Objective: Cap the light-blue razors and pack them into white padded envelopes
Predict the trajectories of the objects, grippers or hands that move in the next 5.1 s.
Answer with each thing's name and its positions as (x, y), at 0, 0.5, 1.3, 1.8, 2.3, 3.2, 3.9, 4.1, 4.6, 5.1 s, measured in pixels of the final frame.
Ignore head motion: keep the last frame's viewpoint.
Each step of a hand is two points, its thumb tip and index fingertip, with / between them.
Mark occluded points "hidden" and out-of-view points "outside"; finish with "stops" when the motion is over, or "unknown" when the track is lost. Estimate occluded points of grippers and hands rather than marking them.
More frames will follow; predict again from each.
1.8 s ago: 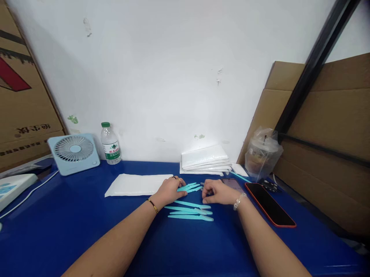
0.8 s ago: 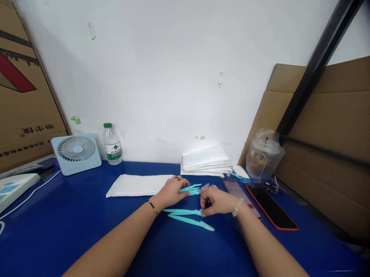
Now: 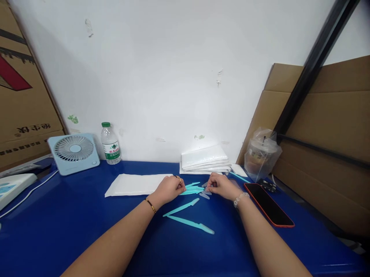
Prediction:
light-blue razor: (191, 224) (191, 224) (193, 224) (196, 215) (187, 179) (191, 179) (195, 203) (190, 206) stops
light-blue razor: (182, 207) (192, 201) hidden hidden hidden hidden hidden hidden hidden hidden
left hand: (186, 189)/(183, 192) (191, 198)/(189, 199) (195, 224)/(194, 213) (191, 213)/(190, 213) (185, 183)/(184, 186) (187, 180)/(185, 184) (194, 206)/(192, 205) (190, 198)/(190, 192) (184, 186)/(184, 191) (189, 192)/(189, 195)
right hand: (207, 190)/(209, 190) (199, 201)/(200, 198) (208, 183)/(208, 186) (205, 187)/(205, 190) (209, 177)/(208, 177) (206, 174)/(204, 176) (206, 189)/(206, 190) (206, 199)/(205, 196) (209, 189)/(207, 190) (205, 194)/(203, 195)

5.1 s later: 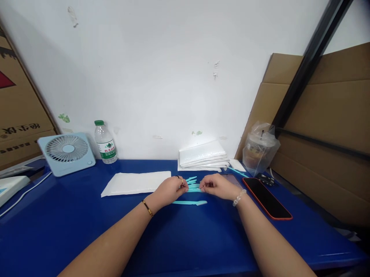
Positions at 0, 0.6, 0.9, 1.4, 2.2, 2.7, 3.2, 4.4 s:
light-blue razor: (192, 190) (190, 199) stops
light-blue razor: hidden (188, 185) (188, 184) (189, 179) (191, 178) (191, 178) (191, 196) (191, 197)
left hand: (187, 189)/(186, 192) (181, 187)/(180, 188) (181, 185)/(179, 185) (182, 182)/(180, 184) (186, 181)/(182, 183) (186, 181)/(182, 183) (186, 193)/(184, 193) (184, 190)/(183, 192)
right hand: (203, 190)/(201, 192) (207, 188)/(209, 189) (207, 178)/(204, 181) (208, 170)/(209, 175) (208, 171)/(208, 174) (208, 170)/(207, 174) (206, 190)/(207, 189) (205, 186)/(203, 187)

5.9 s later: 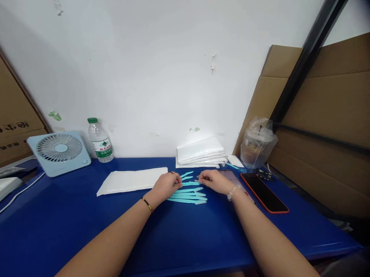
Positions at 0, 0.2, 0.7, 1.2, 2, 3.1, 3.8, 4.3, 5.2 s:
left hand: (181, 185)/(180, 185) (181, 183)/(179, 184) (187, 192)/(183, 192) (180, 186)/(179, 187) (180, 182)/(179, 181) (182, 186)/(181, 187) (180, 182)/(187, 183) (182, 182)/(187, 184) (184, 198)/(183, 194)
right hand: (201, 181)/(201, 184) (203, 179)/(203, 182) (203, 181)/(201, 184) (206, 184)/(205, 184) (208, 177)/(205, 177) (198, 186)/(199, 187) (205, 177)/(201, 178) (204, 181)/(201, 182) (195, 197)/(190, 191)

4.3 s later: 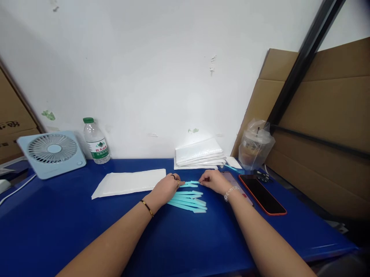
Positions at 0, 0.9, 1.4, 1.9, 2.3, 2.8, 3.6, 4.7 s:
white padded envelope: (129, 182) (129, 182) (129, 183) (141, 179) (151, 176) (156, 175) (144, 164) (138, 161)
bunch of light-blue razors: (188, 201) (187, 196) (209, 166) (187, 176) (180, 188) (179, 179) (147, 163) hidden
left hand: (180, 184)/(185, 186) (182, 201)/(182, 196) (152, 195)/(153, 166) unknown
right hand: (203, 182)/(200, 184) (193, 199)/(188, 193) (199, 167)/(197, 175) (187, 181)/(189, 184) (189, 188)/(187, 188) (193, 179)/(190, 177) (167, 163)/(152, 152) (153, 150)/(147, 153)

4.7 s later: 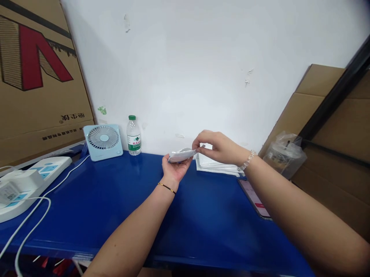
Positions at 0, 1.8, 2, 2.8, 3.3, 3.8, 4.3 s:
white padded envelope: (182, 155) (164, 158) (164, 157) (165, 158) (178, 159) (194, 160) (194, 160)
white padded envelope: (216, 159) (219, 154) (216, 156) (227, 174) (232, 172) (197, 173) (189, 152)
left hand: (171, 152)/(178, 148) (177, 159)/(163, 157) (176, 159)/(162, 154) (184, 166)/(183, 168) (195, 160)/(193, 159) (190, 155)/(201, 161) (196, 144)/(188, 140)
right hand: (200, 148)/(195, 150) (238, 151)/(240, 151) (236, 150)/(237, 148) (255, 167)/(255, 164) (258, 165)/(260, 163) (216, 184)/(206, 182) (209, 184)/(209, 165)

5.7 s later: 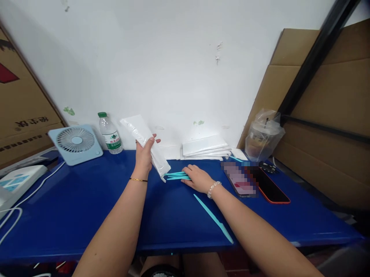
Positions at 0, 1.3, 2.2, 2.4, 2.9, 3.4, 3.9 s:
white padded envelope: (146, 145) (151, 161) (149, 150) (150, 152) (142, 156) (117, 179) (117, 179)
bunch of light-blue razors: (177, 176) (179, 189) (179, 189) (179, 189) (179, 189) (183, 184) (190, 186)
left hand: (154, 139)/(149, 134) (142, 150)/(151, 148) (141, 146)/(151, 139) (143, 148)/(151, 142) (135, 153)/(135, 150) (140, 182)/(123, 168) (185, 198)/(182, 180)
right hand: (182, 179)/(182, 174) outside (178, 172)/(179, 168) (176, 171)/(179, 166) (189, 167)/(189, 169) (191, 172)/(186, 166) (202, 182)/(198, 182)

